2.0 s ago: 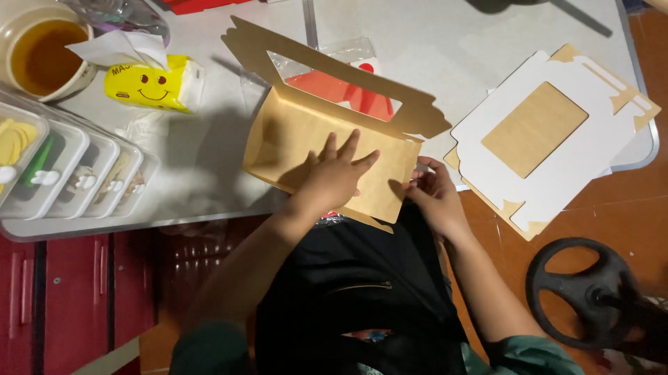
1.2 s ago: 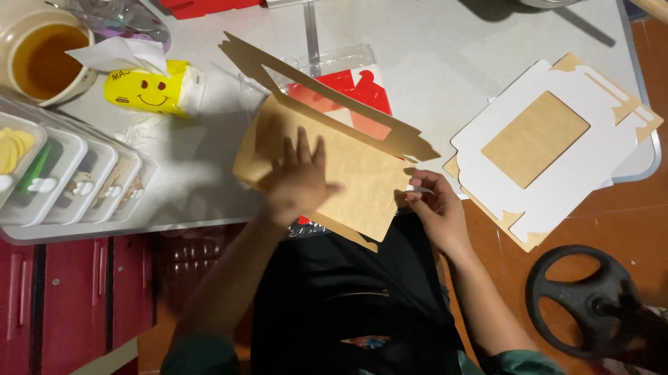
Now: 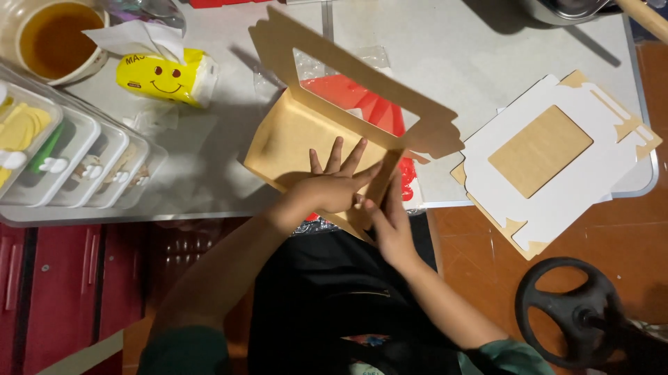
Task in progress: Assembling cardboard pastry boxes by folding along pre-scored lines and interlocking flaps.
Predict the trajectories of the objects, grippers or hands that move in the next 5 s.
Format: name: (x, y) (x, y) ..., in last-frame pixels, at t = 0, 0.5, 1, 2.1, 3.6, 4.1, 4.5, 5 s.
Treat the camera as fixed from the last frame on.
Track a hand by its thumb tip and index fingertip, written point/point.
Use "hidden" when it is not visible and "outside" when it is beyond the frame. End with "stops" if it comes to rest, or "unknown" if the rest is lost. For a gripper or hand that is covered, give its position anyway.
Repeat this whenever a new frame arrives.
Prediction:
white and kraft cardboard pastry box with window lid: (339, 135) (337, 135) (338, 129) (332, 124) (351, 125) (352, 118) stops
left hand: (363, 197)/(381, 163) (353, 186)/(363, 150) (360, 226)/(368, 151) (371, 194)/(367, 181) (378, 203)/(379, 208) (372, 199)/(371, 207) (363, 208)/(378, 205) (369, 219)/(364, 223)
right hand: (361, 193)/(397, 158) (361, 201)/(373, 168) (354, 215)/(376, 160) (379, 233)/(375, 229) (385, 216)/(378, 214) (384, 205)/(381, 204) (389, 203)/(383, 201) (389, 200)/(387, 193)

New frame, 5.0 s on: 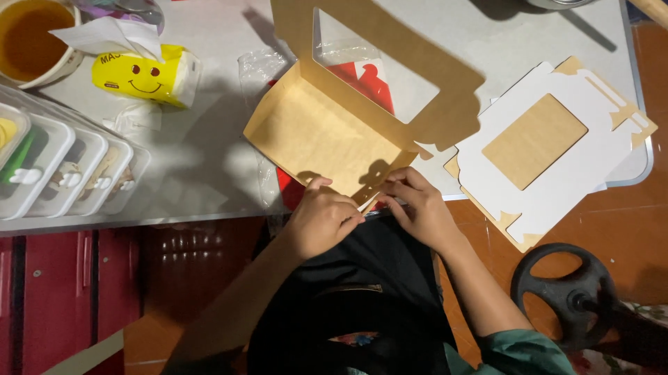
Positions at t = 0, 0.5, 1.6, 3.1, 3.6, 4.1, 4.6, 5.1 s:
white and kraft cardboard pastry box with window lid: (344, 115) (343, 114) (343, 112) (356, 107) (353, 108) (358, 105) (349, 106) (356, 106)
left hand: (362, 218)/(357, 221) (359, 206)/(358, 207) (358, 195)/(350, 194) (373, 177)/(372, 179) (382, 167)/(375, 171) (378, 167)/(379, 168) (376, 169)/(377, 170) (378, 162)/(375, 165)
right hand: (381, 199)/(378, 191) (371, 189)/(377, 192) (380, 178)/(382, 185) (411, 186)/(414, 181) (396, 178)/(406, 186) (389, 167)/(409, 161) (395, 165)/(409, 162) (400, 159)/(417, 156)

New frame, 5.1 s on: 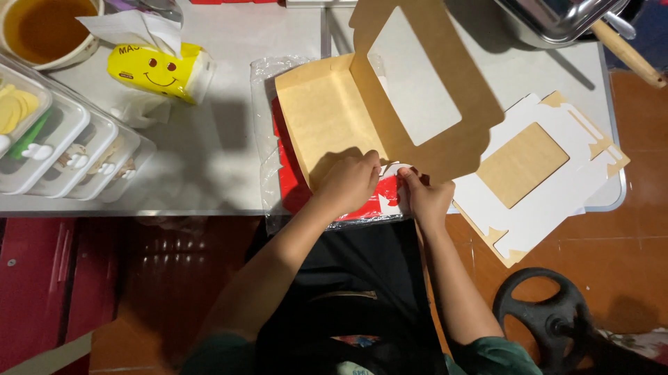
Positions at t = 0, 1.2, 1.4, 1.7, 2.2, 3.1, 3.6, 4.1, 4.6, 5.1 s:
white and kraft cardboard pastry box with window lid: (360, 117) (357, 114) (352, 116) (353, 116) (348, 117) (349, 117) (350, 117) (344, 116) (347, 126) (356, 137)
left hand: (378, 170)/(374, 174) (373, 171)/(371, 175) (372, 167)/(372, 172) (372, 169)/(371, 174) (372, 168)/(370, 173) (375, 171)/(379, 173) (379, 176)/(381, 175) (341, 207)/(345, 183) (349, 199)/(357, 197) (366, 210)/(368, 214)
right hand: (398, 170)/(414, 168) (395, 178)/(404, 191) (390, 186)/(398, 165) (393, 188)/(389, 166) (392, 192)/(381, 171) (399, 189)/(395, 183) (391, 189)/(390, 183) (374, 187)/(393, 196) (378, 197)/(395, 183) (390, 212)/(418, 192)

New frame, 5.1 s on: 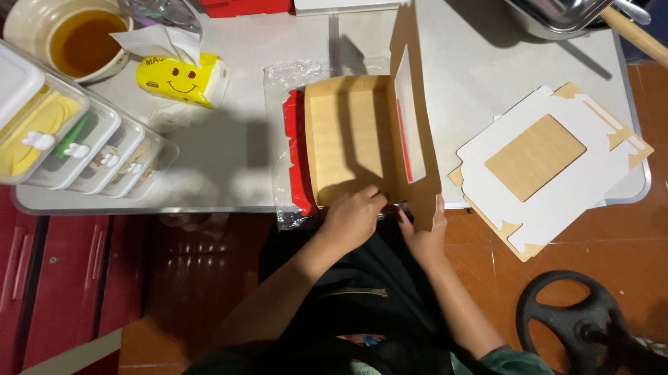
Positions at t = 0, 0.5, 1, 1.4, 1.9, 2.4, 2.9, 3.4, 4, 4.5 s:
white and kraft cardboard pastry box with window lid: (365, 135) (379, 151) (366, 151) (368, 146) (372, 151) (370, 154) (372, 150) (372, 150) (370, 155) (371, 168)
left hand: (376, 206)/(378, 209) (342, 218)/(342, 207) (290, 202)/(303, 155) (259, 174)/(224, 145) (333, 223)/(297, 207) (322, 196)/(273, 172) (321, 182)/(266, 170) (304, 162)/(303, 147) (368, 129)/(419, 155) (369, 159)/(408, 155)
right hand: (401, 209)/(429, 189) (434, 196)/(451, 175) (390, 195)/(402, 166) (366, 185)/(387, 140) (448, 185)/(498, 153) (438, 178)/(465, 158) (437, 178)/(481, 154) (442, 163)/(488, 131) (416, 164)/(427, 147) (416, 169)/(428, 143)

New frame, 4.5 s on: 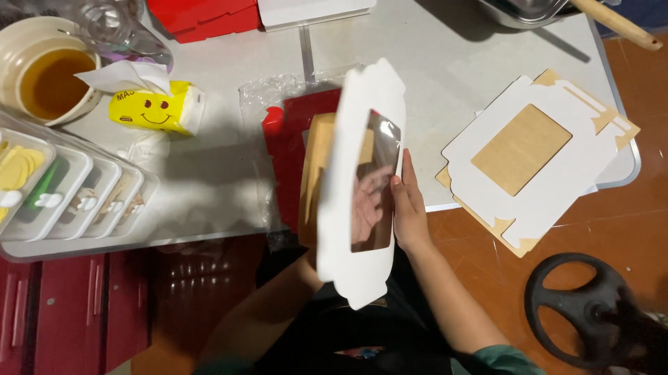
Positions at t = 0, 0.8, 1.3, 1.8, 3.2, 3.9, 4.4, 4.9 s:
white and kraft cardboard pastry box with window lid: (355, 182) (358, 168) (349, 171) (347, 173) stops
left hand: (351, 174)/(391, 165) (342, 252)/(322, 212) (350, 229)/(360, 210) (349, 232)/(360, 215) (292, 192)/(273, 175) (290, 196)/(275, 177) (287, 201)/(255, 166) (294, 155)/(293, 130)
right hand: (399, 180)/(410, 152) (390, 191)/(431, 167) (397, 186)/(426, 179) (409, 178)/(428, 164) (407, 156)/(406, 147) (396, 147)/(396, 138) (393, 151)/(381, 112) (362, 132)/(353, 117)

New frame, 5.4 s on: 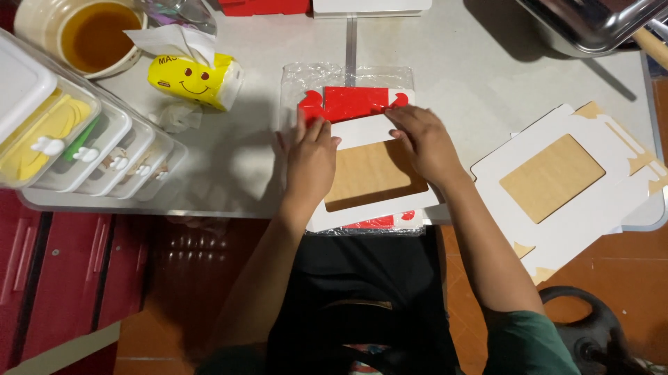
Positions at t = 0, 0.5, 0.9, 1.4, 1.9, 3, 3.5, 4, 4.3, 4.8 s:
white and kraft cardboard pastry box with window lid: (368, 172) (368, 176) (368, 177) (368, 178) (370, 179) (373, 177) (378, 190) (380, 195) (382, 198) (385, 173)
left hand: (338, 137)/(328, 122) (352, 139)/(344, 128) (355, 140)/(350, 129) (359, 142)/(362, 137) (340, 140)/(336, 140) (295, 152)/(317, 142) (282, 153)/(309, 156) (306, 143)/(314, 156) (302, 152)/(310, 157) (316, 200)/(303, 176)
right hand: (389, 131)/(387, 112) (386, 134)/(390, 127) (380, 133)/(387, 135) (380, 138)/(379, 134) (378, 134)/(387, 131) (409, 122)/(413, 107) (442, 148)/(423, 131) (435, 129)/(422, 135) (440, 127)/(434, 137) (458, 127)/(461, 115)

